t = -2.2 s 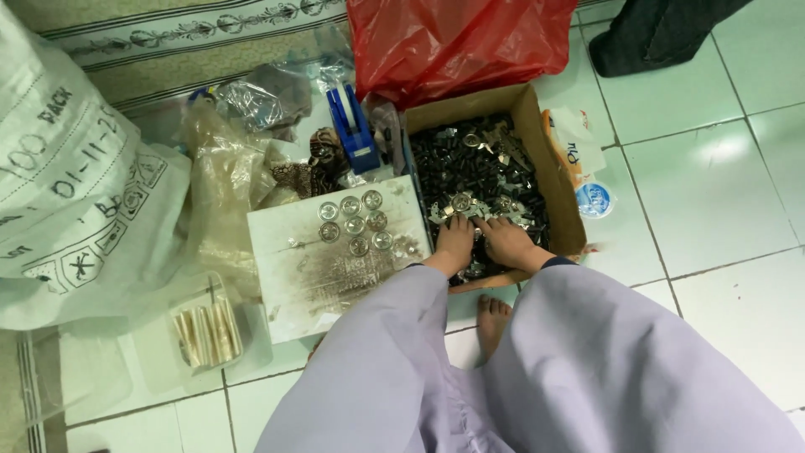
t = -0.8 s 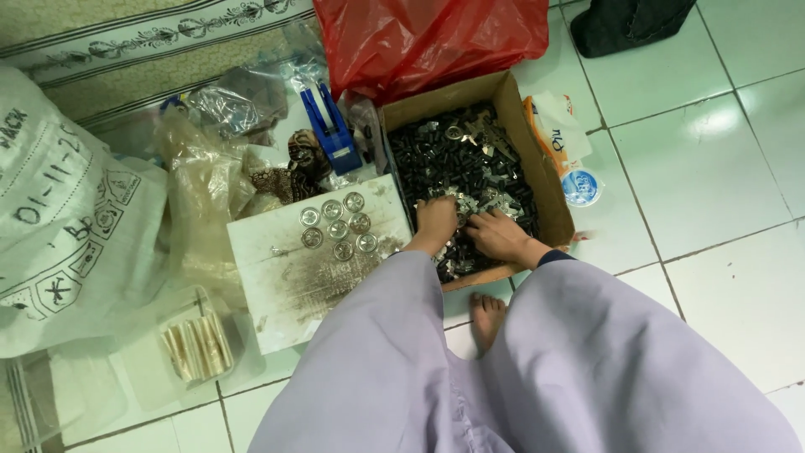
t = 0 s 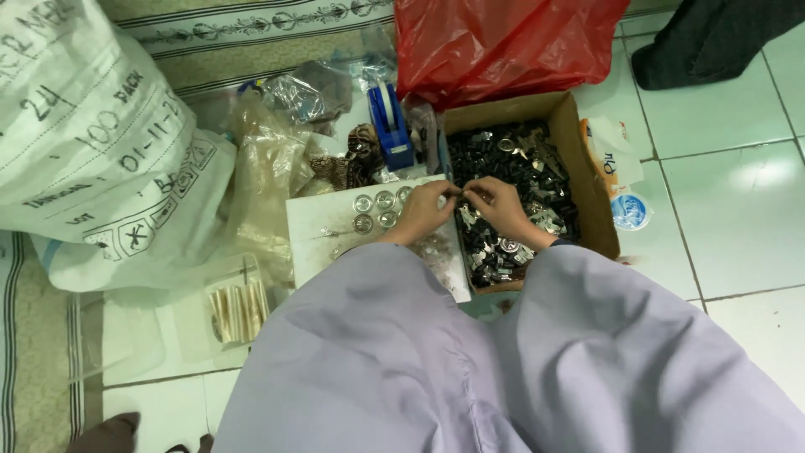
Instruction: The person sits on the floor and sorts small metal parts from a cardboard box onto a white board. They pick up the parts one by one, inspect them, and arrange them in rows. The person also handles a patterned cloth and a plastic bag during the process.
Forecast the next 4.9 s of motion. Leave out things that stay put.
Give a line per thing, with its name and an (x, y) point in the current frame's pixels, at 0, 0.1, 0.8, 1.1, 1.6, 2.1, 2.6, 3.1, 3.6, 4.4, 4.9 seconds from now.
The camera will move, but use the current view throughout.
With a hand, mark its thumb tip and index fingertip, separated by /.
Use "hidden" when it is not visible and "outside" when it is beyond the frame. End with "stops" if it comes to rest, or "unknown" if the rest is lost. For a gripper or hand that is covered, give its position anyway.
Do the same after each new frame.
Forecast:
round silver metal button: (458, 193) (438, 198) (371, 245) stops
round silver metal button: hidden hidden hidden hidden hidden hidden hidden hidden hidden (458, 175) (434, 200)
left hand: (455, 200)/(459, 192) (433, 205)/(438, 198) (376, 259)/(374, 246) (370, 244)/(366, 210) (372, 243)/(373, 212) (401, 195)/(396, 163) (499, 210)/(500, 185) (504, 241)/(499, 216) (504, 230)/(502, 223) (462, 185)/(465, 169) (431, 208)/(427, 199)
right hand: (466, 193)/(464, 187) (446, 199)/(443, 194) (379, 252)/(379, 247) (397, 233)/(387, 213) (395, 239)/(388, 208) (429, 183)/(434, 157) (514, 215)/(523, 187) (509, 249)/(509, 215) (506, 231)/(506, 223) (467, 183)/(463, 176) (439, 201)/(436, 195)

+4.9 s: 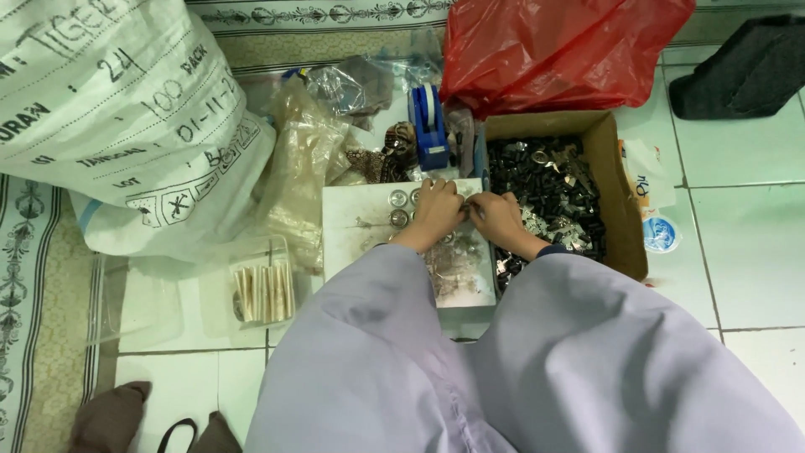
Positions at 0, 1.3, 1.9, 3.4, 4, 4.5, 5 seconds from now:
small clear plastic bag: hidden hidden (298, 217) (400, 223) (394, 205) (393, 191) (318, 141)
left hand: (462, 213)/(458, 203) (282, 221)/(262, 213) (278, 214)/(272, 212) (390, 205)/(375, 221) (405, 198)/(378, 190) (406, 202)/(400, 203) (301, 143)/(299, 146)
right hand: (471, 207)/(468, 201) (316, 227)/(301, 203) (312, 216)/(308, 213) (416, 208)/(416, 205) (407, 212)/(409, 203) (400, 224)/(405, 213) (439, 246)/(435, 230)

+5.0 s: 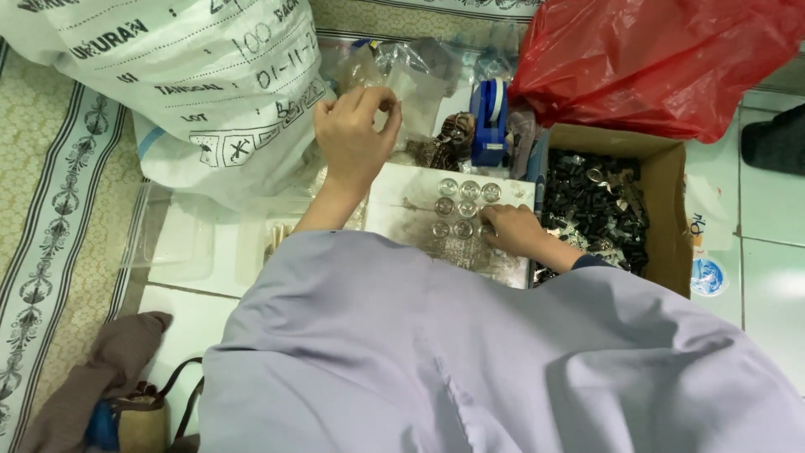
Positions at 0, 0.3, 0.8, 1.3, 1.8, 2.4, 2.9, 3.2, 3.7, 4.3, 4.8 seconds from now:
small clear plastic bag: (413, 101) (400, 151) (439, 184) (451, 185) (442, 173) (441, 180) (420, 171) (381, 169) (429, 224) (442, 212) (440, 212)
round silver metal button: (439, 229) (439, 229) (439, 229) (439, 229) (439, 229) (439, 229) (439, 229) (439, 229) (453, 211) (470, 189) (454, 195)
round silver metal button: (487, 230) (485, 229) (488, 225) (468, 203) (478, 182) hidden hidden hidden hidden hidden hidden
left hand: (394, 100)/(393, 102) (439, 176)/(434, 174) (456, 197)/(458, 194) (466, 187)/(463, 182) (466, 185)/(459, 177) (449, 171)/(447, 170) (408, 142)/(401, 145) (364, 142)/(357, 139) (447, 202)/(447, 197) (453, 192)/(451, 185) (447, 189)/(449, 184)
right hand: (486, 237)/(484, 220) (484, 236)/(481, 221) (491, 238)/(484, 221) (465, 212)/(478, 206) (479, 187)/(490, 185) (466, 181)/(473, 170) (481, 154)/(467, 150) (450, 224)/(444, 207) (449, 232)/(449, 231) (478, 194)/(472, 188) (458, 197)/(455, 195)

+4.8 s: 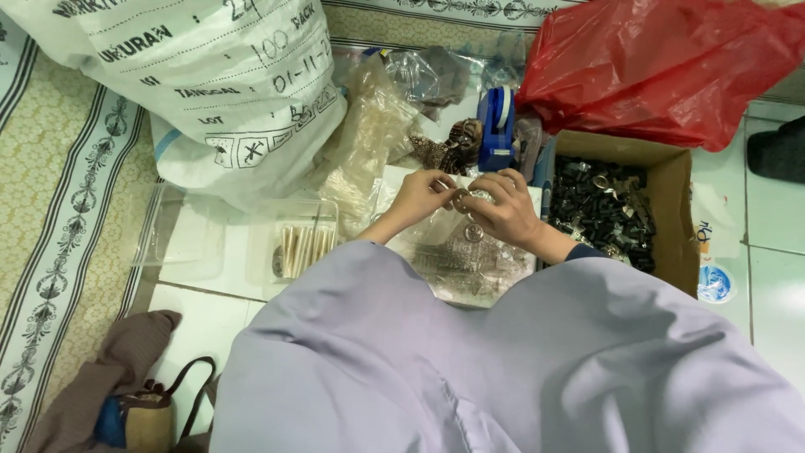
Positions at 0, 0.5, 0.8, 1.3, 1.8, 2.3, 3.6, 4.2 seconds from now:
small clear plastic bag: (448, 216) (438, 213) (415, 193) (402, 179) (454, 200) (461, 206) (395, 175) (448, 199)
round silver metal button: (452, 210) (452, 210) (452, 210) (448, 208) (461, 199) (481, 185) hidden hidden
left hand: (455, 194)/(457, 189) (442, 190)/(443, 184) (409, 168)/(406, 163) (407, 148)/(405, 142) (451, 190)/(451, 184) (469, 186)/(467, 180) (396, 151)/(393, 122) (459, 176)/(464, 152)
right hand: (465, 201)/(463, 200) (466, 188)/(456, 190) (478, 180)/(471, 164) (453, 218)/(442, 205) (455, 218)/(456, 206) (480, 179)/(491, 185) (463, 196)/(461, 179) (452, 203)/(458, 184)

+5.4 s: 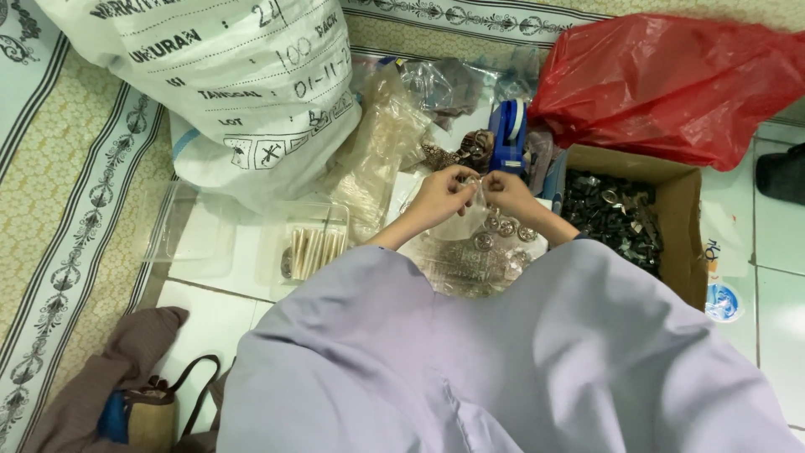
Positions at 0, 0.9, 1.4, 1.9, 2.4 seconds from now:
small clear plastic bag: (460, 211) (429, 188) (463, 205) (486, 200) (455, 195)
round silver metal button: hidden (491, 210) (493, 215) (509, 187) hidden
left hand: (474, 189)/(478, 178) (415, 148)/(428, 143) (461, 176)/(469, 168) (486, 174)/(494, 171) (443, 171)/(452, 165)
right hand: (478, 196)/(481, 191) (487, 191)/(488, 183) (498, 231)/(492, 214) (511, 191)/(516, 182) (499, 188)/(499, 181)

